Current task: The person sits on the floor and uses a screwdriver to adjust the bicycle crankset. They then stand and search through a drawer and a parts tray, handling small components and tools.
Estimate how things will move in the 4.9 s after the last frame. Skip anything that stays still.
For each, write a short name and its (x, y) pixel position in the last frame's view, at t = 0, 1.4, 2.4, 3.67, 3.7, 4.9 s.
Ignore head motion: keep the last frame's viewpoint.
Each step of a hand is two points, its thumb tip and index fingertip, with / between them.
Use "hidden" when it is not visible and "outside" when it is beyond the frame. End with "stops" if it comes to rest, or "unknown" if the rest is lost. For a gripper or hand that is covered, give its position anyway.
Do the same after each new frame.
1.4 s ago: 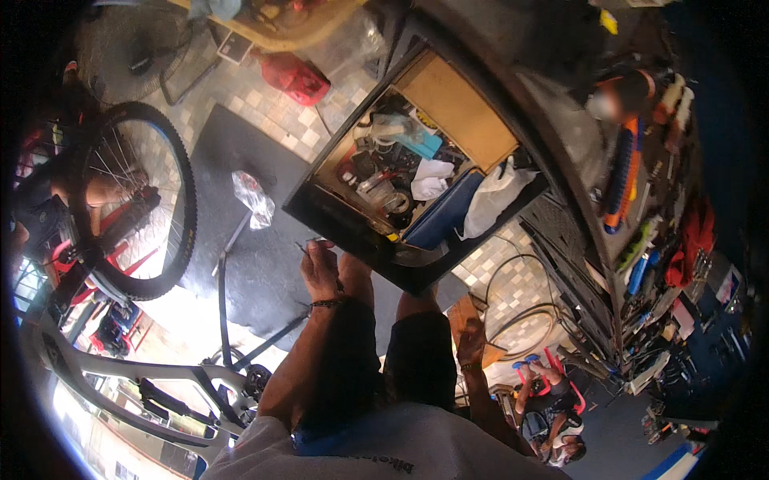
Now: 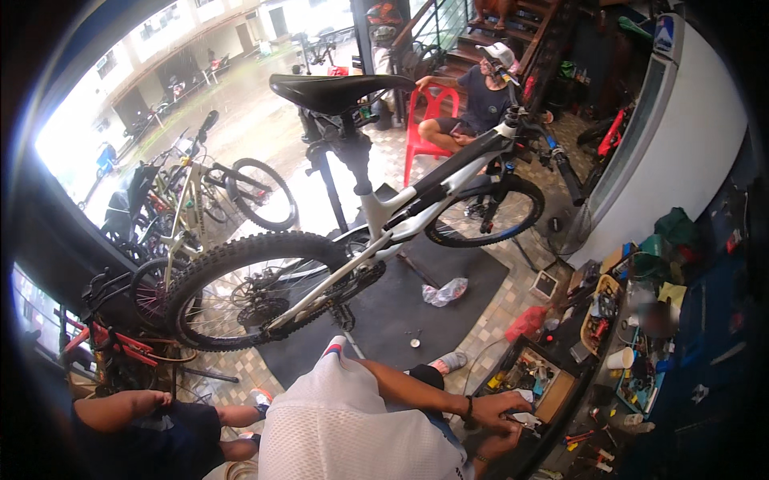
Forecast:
black quick-release skewer with silver end: hidden (497, 444) (492, 440) (425, 459) stops
black workbench drawer: (526, 384) (540, 400) hidden hidden hidden hidden
left hand: (512, 429)/(530, 408) (517, 405)/(524, 400) (489, 440)/(489, 446) (416, 469)/(416, 467) stops
right hand: (503, 418)/(508, 415) (496, 444)/(494, 448) (477, 472)/(478, 476) outside outside outside

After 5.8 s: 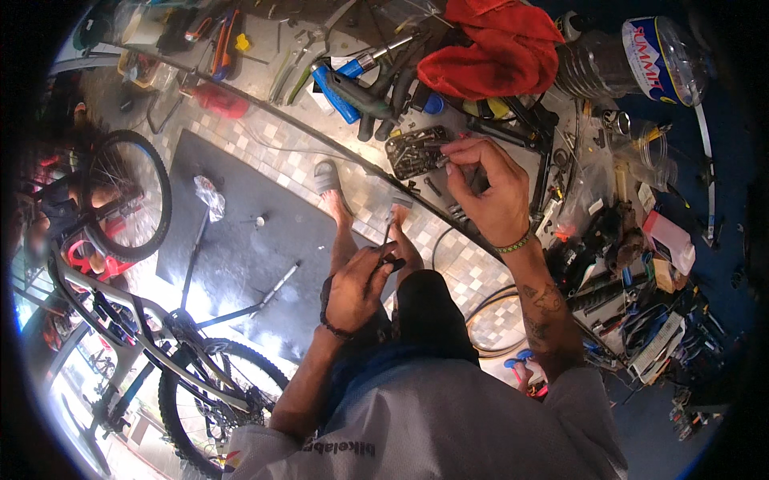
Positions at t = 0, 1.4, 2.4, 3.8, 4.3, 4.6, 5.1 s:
black quick-release skewer with silver end: (386, 240) (429, 251) (405, 256) (360, 237) (349, 236) stops
small metal nut: (443, 156) (453, 230) (427, 237) hidden hidden hidden hidden
left hand: (389, 268)/(390, 249) (416, 284)/(417, 270) (400, 272)/(408, 262) (368, 258)/(376, 250) (359, 258)/(366, 249) stops
right hand: (453, 164)/(455, 154) (462, 231)/(457, 222) (436, 241)/(441, 231) (380, 173)/(397, 133) (390, 169)/(403, 135) (407, 159)/(410, 132) (421, 164)/(403, 148)

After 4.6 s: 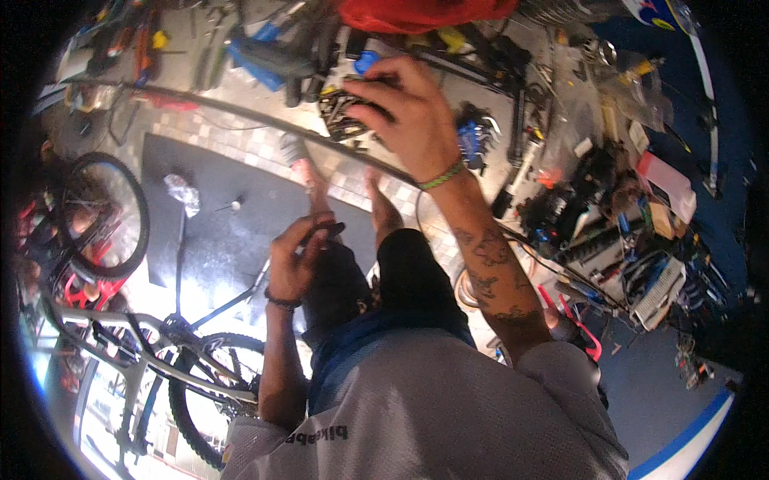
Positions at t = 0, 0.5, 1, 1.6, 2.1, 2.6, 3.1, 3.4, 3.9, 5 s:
right hand: (350, 117)/(347, 87) (366, 120)/(341, 106) (371, 126)/(348, 109) (371, 124)/(350, 101) (371, 124)/(353, 93) (372, 125)/(349, 103) (363, 124)/(357, 113) (361, 119)/(357, 109) (352, 118)/(355, 112) (352, 103)/(348, 95)

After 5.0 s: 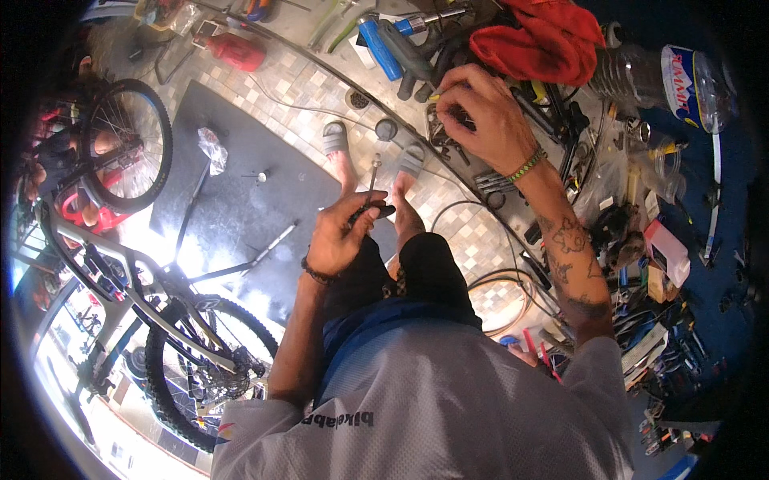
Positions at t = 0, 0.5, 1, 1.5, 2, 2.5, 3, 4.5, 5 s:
black quick-release skewer with silver end: (371, 186) (409, 182) (417, 200) (422, 221) (429, 220) (395, 207) (252, 178) (209, 112) (282, 169)
small metal nut: (437, 102) (428, 138) (447, 175) (457, 204) (468, 206) hidden hidden hidden hidden
left hand: (377, 213)/(380, 198) (407, 218)/(413, 194) (395, 234)/(402, 212) (406, 239)/(422, 220) (410, 237)/(426, 217) (388, 237)/(395, 218) (275, 183)/(276, 171) (238, 122)/(239, 116) (325, 192)/(325, 185)
right hand: (447, 114)/(448, 107) (448, 130)/(442, 119) (454, 180)/(444, 161) (465, 211)/(458, 193) (476, 211)/(474, 198) (488, 210)/(485, 196) (310, 160)/(297, 145) (349, 105)/(361, 108) (492, 146)/(498, 124)

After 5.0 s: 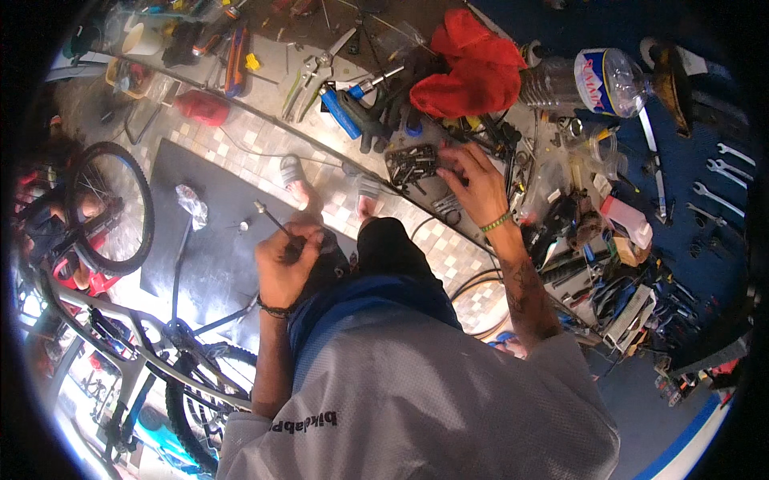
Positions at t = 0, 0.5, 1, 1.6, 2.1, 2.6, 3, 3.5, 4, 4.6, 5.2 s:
black quick-release skewer with silver end: (278, 223) (277, 246) (292, 239) (296, 240) (297, 239) (300, 237) (299, 236) (299, 239) (299, 238) (305, 235) (306, 235)
left hand: (315, 236)/(314, 231) (317, 258)/(315, 252) (330, 256)/(326, 249) (333, 257)/(331, 254) (333, 256)/(333, 252) (336, 256)/(334, 248) (337, 254)/(333, 249) (334, 255)/(332, 248) (334, 255)/(333, 247) (340, 253)/(338, 245) (341, 253)/(340, 246)
right hand: (442, 173)/(444, 154) (423, 160)/(425, 148) (432, 159)/(429, 145) (417, 169)/(419, 143) (414, 174)/(415, 142) (400, 172)/(406, 143) (402, 167)/(406, 140) (419, 168)/(404, 139) stops

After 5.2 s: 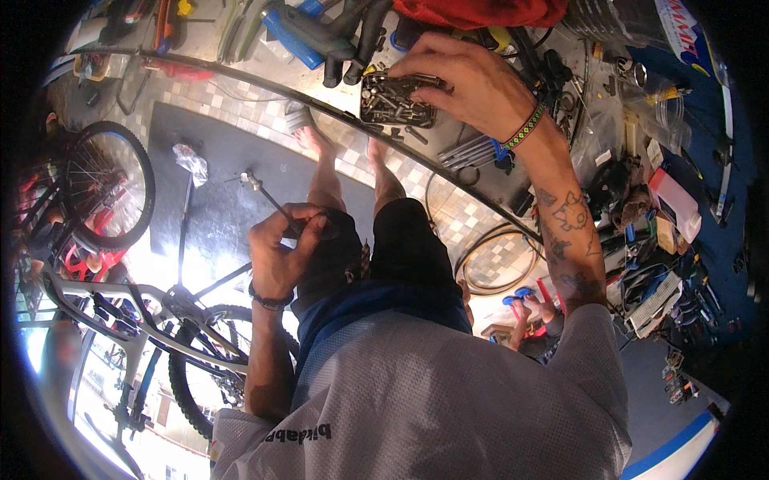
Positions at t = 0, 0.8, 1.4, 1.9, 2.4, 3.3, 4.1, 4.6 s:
long silver bolt: hidden hidden hidden hidden hidden hidden (420, 99) (399, 129)
right hand: (417, 100)/(398, 68) (419, 98)/(398, 71) (425, 100)/(393, 70) (419, 109)/(396, 69) (419, 112)/(397, 64) (419, 99)/(399, 65) (420, 114)/(414, 87) (401, 144)/(411, 101)

